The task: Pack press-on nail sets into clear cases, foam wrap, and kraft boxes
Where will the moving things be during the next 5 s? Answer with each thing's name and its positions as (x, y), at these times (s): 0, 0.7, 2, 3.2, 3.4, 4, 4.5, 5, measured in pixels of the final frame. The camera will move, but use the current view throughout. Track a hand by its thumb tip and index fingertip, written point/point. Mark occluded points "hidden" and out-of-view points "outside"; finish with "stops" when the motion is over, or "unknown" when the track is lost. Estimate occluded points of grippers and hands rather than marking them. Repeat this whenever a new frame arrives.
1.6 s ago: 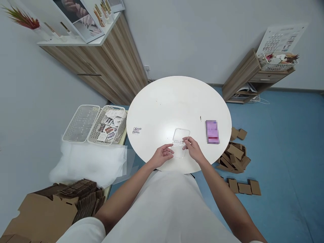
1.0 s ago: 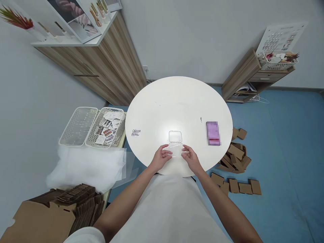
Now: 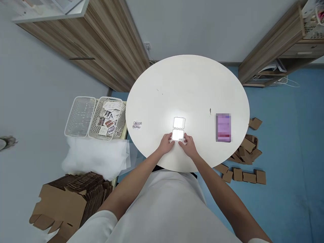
clear hinged plastic case: (178, 130) (178, 129) (178, 129) (178, 129) (178, 129) (178, 129) (177, 133) (166, 144)
card of purple press-on nails: (137, 125) (137, 125) (139, 127) (178, 135) (178, 135) (178, 135) (176, 138) (165, 151)
left hand: (174, 142)/(174, 133) (142, 139)/(141, 133) (137, 132)/(138, 123) (175, 142)/(175, 130) (175, 142)/(175, 130) (174, 141)/(175, 130) (171, 142)/(173, 136) (159, 151)/(161, 143)
right hand: (180, 142)/(184, 132) (165, 143)/(168, 135) (143, 133)/(144, 123) (182, 142)/(182, 130) (182, 142)/(182, 130) (182, 141)/(183, 131) (179, 143)/(182, 133) (169, 157)/(175, 145)

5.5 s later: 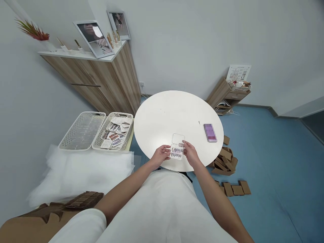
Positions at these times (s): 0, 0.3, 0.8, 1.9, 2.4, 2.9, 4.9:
clear hinged plastic case: (177, 147) (178, 146) (177, 150) (188, 148) (193, 150) (187, 149) (142, 129)
card of purple press-on nails: (177, 153) (176, 153) (177, 152) (187, 149) (192, 151) (187, 149) (142, 130)
left hand: (172, 153)/(171, 149) (171, 153)/(170, 150) (171, 152)/(170, 150) (182, 149)/(182, 148) (190, 155)/(186, 152) (183, 153)/(180, 149) (140, 135)/(138, 129)
right hand: (184, 143)/(182, 142) (185, 143)/(183, 140) (186, 147)/(183, 144) (195, 151)/(194, 148) (200, 153)/(198, 150) (193, 151)/(193, 148) (144, 133)/(147, 128)

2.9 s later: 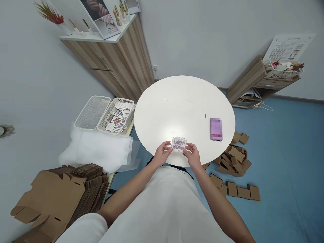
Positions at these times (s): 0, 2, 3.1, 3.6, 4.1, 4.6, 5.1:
clear hinged plastic case: (179, 144) (142, 116) stops
card of purple press-on nails: (179, 144) (141, 117) stops
left hand: (172, 149)/(171, 143) (138, 122)/(138, 116) (130, 151)/(129, 145) (96, 160)/(91, 157) (95, 151)/(97, 150) (102, 144)/(105, 146) (88, 148)/(91, 150)
right hand: (184, 149)/(186, 145) (142, 121)/(146, 116) (151, 144)/(151, 142) (123, 149)/(122, 147) (114, 153)/(112, 147) (108, 148)/(105, 142) (91, 150)/(90, 144)

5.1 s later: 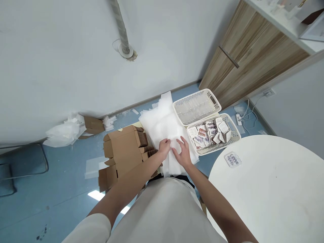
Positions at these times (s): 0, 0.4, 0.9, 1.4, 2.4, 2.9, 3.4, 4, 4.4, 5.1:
white foam wrap sheet: (171, 145) (173, 150) (172, 158) (181, 161) (249, 235) (254, 222) (256, 225) (267, 230) (263, 222) (259, 215)
left hand: (172, 140)/(172, 143) (173, 150)/(174, 153) unknown
right hand: (175, 149)/(177, 140) (173, 143)/(174, 130) (173, 141)/(181, 121) (189, 153)/(192, 141) outside outside/(274, 240) (307, 241)/(300, 228) outside (246, 242)/(254, 229) outside/(258, 234)

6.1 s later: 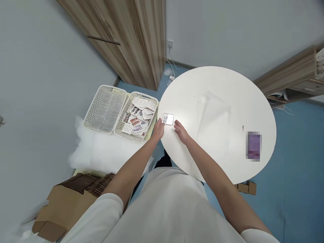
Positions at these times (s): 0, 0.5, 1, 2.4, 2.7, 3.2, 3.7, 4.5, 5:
clear hinged plastic case: (168, 119) (183, 127) (213, 155) (208, 159) (208, 159) (208, 159) (208, 159) hidden hidden
card of purple press-on nails: (168, 119) (183, 129) (215, 158) (211, 163) (211, 163) hidden hidden hidden hidden
white foam wrap sheet: (213, 132) (213, 132) (213, 132) (210, 137) (210, 138) (208, 134) (210, 134) (210, 139) (208, 138)
left hand: (163, 123)/(161, 118) (174, 131)/(177, 127) (206, 158)/(207, 154) (196, 168)/(198, 167) (196, 167)/(196, 165) (193, 157)/(193, 152) (203, 171)/(206, 165) (207, 175)/(206, 168) (205, 165)/(205, 161)
right hand: (175, 125)/(176, 119) (190, 137)/(189, 128) (223, 169)/(220, 158) (215, 180)/(215, 171) (222, 176)/(218, 177) (219, 167)/(218, 170) (221, 168)/(221, 163) (210, 176)/(208, 170) (215, 168)/(213, 162)

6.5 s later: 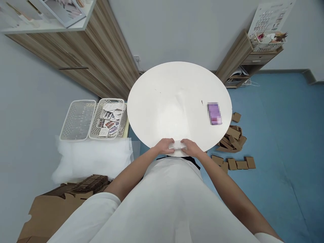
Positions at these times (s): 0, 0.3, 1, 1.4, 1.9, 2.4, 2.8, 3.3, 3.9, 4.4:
white foam wrap sheet: (175, 130) (173, 123) (172, 123) (172, 126) (173, 127) (173, 126) (175, 128) stops
left hand: (174, 149)/(175, 143) (171, 141)/(171, 139) (169, 141)/(169, 131) (169, 144)/(173, 136) (168, 140)/(171, 137) (162, 131)/(159, 134) (163, 132)/(160, 127) (170, 142)/(174, 134) (168, 133)/(167, 132) (162, 132)/(160, 128)
right hand: (183, 148)/(181, 142) (181, 139)/(181, 138) (182, 137)/(180, 129) (180, 144)/(178, 138) (179, 139)/(179, 137) (184, 130)/(184, 132) (187, 133)/(188, 127) (180, 143)/(178, 136) (181, 131)/(182, 133) (190, 132)/(190, 130)

